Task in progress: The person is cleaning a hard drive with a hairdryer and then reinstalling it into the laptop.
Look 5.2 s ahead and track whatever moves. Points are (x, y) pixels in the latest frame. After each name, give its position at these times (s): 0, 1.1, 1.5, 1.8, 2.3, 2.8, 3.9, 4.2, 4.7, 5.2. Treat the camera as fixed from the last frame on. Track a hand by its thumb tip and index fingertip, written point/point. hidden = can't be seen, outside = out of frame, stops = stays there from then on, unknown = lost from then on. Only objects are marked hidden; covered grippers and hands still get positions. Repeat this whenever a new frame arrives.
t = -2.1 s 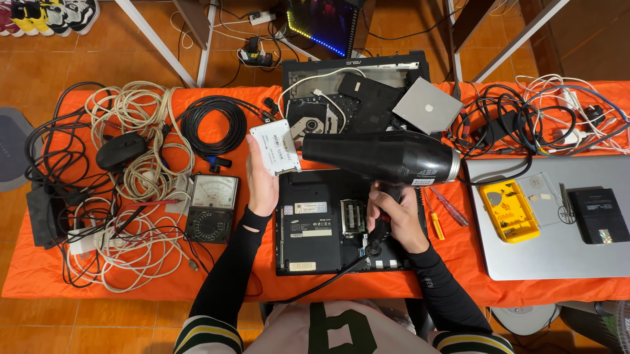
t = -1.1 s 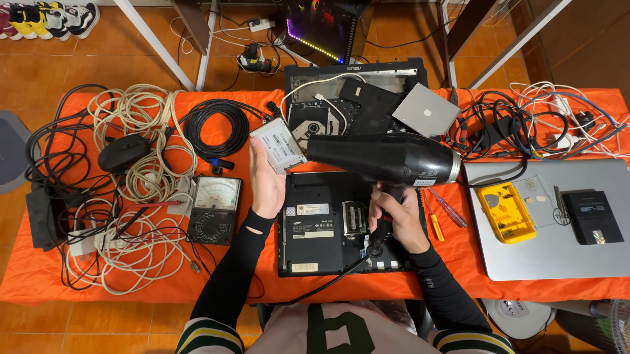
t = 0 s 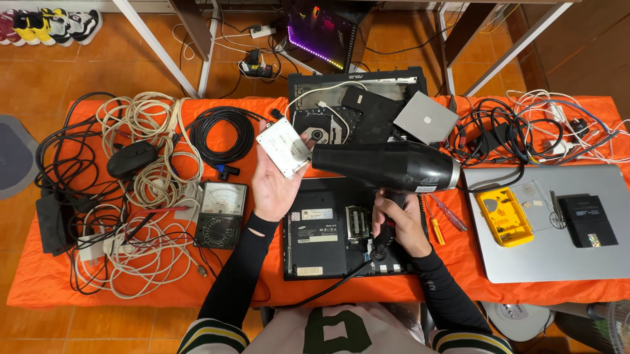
silver 2.5-inch drive: (285, 148) (285, 145) (288, 147) (288, 147) (288, 145) (289, 145) (289, 144) (287, 141) (299, 145) (299, 144)
left hand: (257, 146)/(268, 120) (297, 159)/(274, 129) (306, 164)/(277, 130) (305, 162)/(277, 128) (304, 160)/(277, 128) (303, 161)/(277, 127) (306, 160)/(276, 129) (309, 158)/(275, 132) (308, 163)/(296, 135) (314, 168)/(289, 125)

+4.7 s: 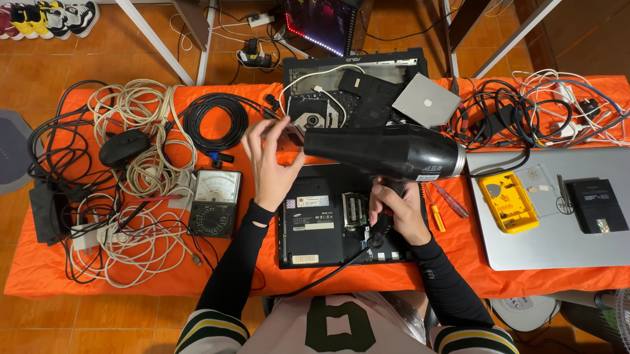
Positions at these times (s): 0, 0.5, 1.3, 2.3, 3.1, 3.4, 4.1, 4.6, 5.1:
black hair dryer: (392, 152) (392, 153) (389, 150) (391, 149) (386, 163) (397, 162) (392, 156) (296, 83) (212, 92)
silver 2.5-inch drive: (292, 132) (291, 130) (286, 138) (262, 124) (279, 124) (285, 124) (288, 142) (178, 156) (187, 156)
left hand: (301, 150)/(288, 121) (307, 154)/(281, 111) (257, 136)/(280, 122) (239, 132)/(262, 108) (299, 133)/(274, 109) (296, 139)/(282, 106) (263, 139)/(282, 104) (160, 176)/(146, 143) (169, 174)/(158, 140)
right hand: (377, 188)/(376, 186) (378, 188)/(377, 187) (376, 186)/(376, 183) (378, 186)/(379, 185) (375, 195)/(379, 201) (380, 193)/(384, 191) (379, 188)/(383, 188) (302, 107)/(311, 130) (218, 103)/(227, 116)

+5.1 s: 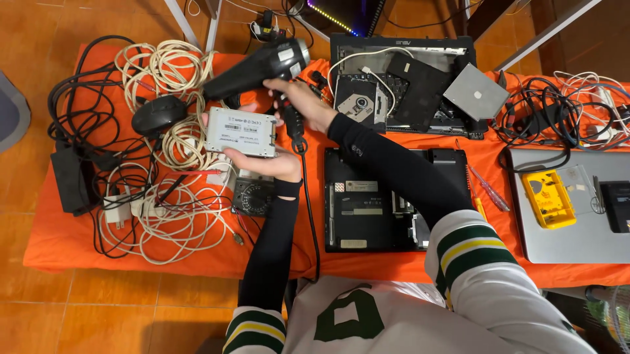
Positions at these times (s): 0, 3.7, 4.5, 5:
black hair dryer: (264, 67) (250, 71) stops
silver 2.5-inch drive: (241, 133) (266, 111) stops
left hand: (225, 150)/(208, 112) (242, 117)/(246, 80) stops

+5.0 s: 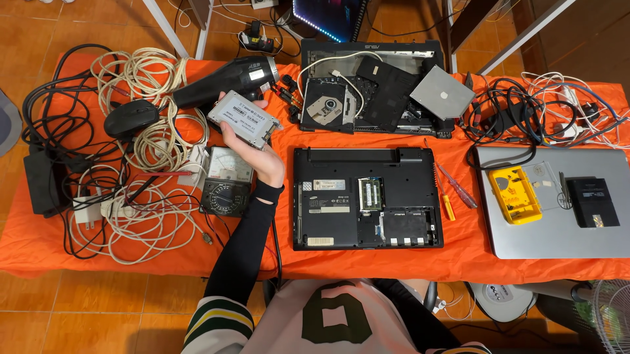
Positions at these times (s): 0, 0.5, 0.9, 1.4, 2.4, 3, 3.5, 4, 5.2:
silver 2.5-inch drive: (244, 119) (243, 120) (242, 120) (270, 115) (357, 148) (361, 150) (365, 144) (366, 146) (338, 124)
left hand: (220, 126)/(223, 91) (219, 127)/(223, 92) (217, 126)/(222, 91) (243, 120)/(254, 87) (363, 174)/(352, 121) (364, 172)/(353, 124) (362, 163)/(347, 112) (360, 164)/(345, 116) (346, 145)/(322, 117)

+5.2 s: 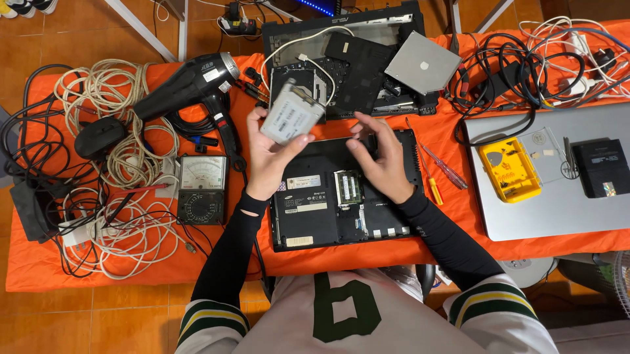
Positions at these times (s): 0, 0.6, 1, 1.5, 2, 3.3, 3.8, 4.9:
silver 2.5-inch drive: (292, 115) (269, 107) (280, 111) (286, 117) (316, 129) (325, 140) stops
small black drive connector: hidden hidden hidden (402, 92) (378, 107) (363, 115) (353, 122) (349, 126)
left hand: (303, 139)/(275, 110) (277, 122)/(253, 93) (287, 126)/(279, 102) (294, 134)/(287, 108) (317, 146)/(313, 117) (293, 127)/(328, 125) (288, 126)/(326, 126) (283, 127)/(327, 131)
right hand: (350, 143)/(360, 113) (418, 92)/(416, 82) (388, 107)/(390, 95) (403, 98)/(405, 94) (385, 110)/(381, 93) (366, 124)/(362, 107) (359, 131)/(353, 116) (358, 130)/(349, 118)

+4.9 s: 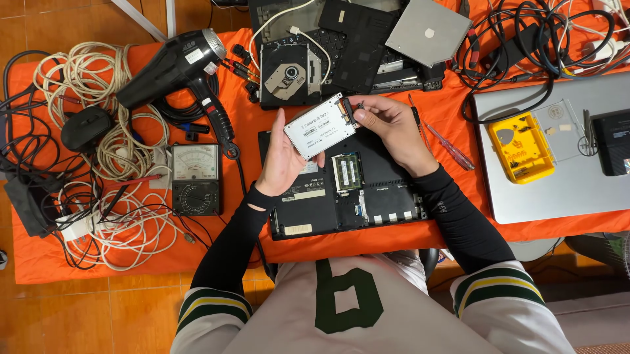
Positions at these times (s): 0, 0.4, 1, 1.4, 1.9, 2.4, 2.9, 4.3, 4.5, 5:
silver 2.5-inch drive: (321, 127) (322, 126) (319, 131) (319, 133) (319, 134) (319, 134) (321, 131) (328, 146) stops
left hand: (276, 113)/(324, 116) (282, 115)/(324, 117) (303, 125)/(324, 133) (306, 127)/(326, 134) (310, 130)/(328, 136) (311, 130)/(330, 133) (306, 127)/(332, 125) (320, 153)/(324, 104) (321, 154)/(325, 109) (318, 148)/(323, 109)
right hand: (357, 113)/(347, 101) (356, 114)/(348, 100) (354, 120)/(348, 106) (353, 125)/(349, 109) (352, 127)/(349, 111) (350, 128)/(348, 111) (354, 121)/(349, 109) (335, 191)/(331, 111) stops

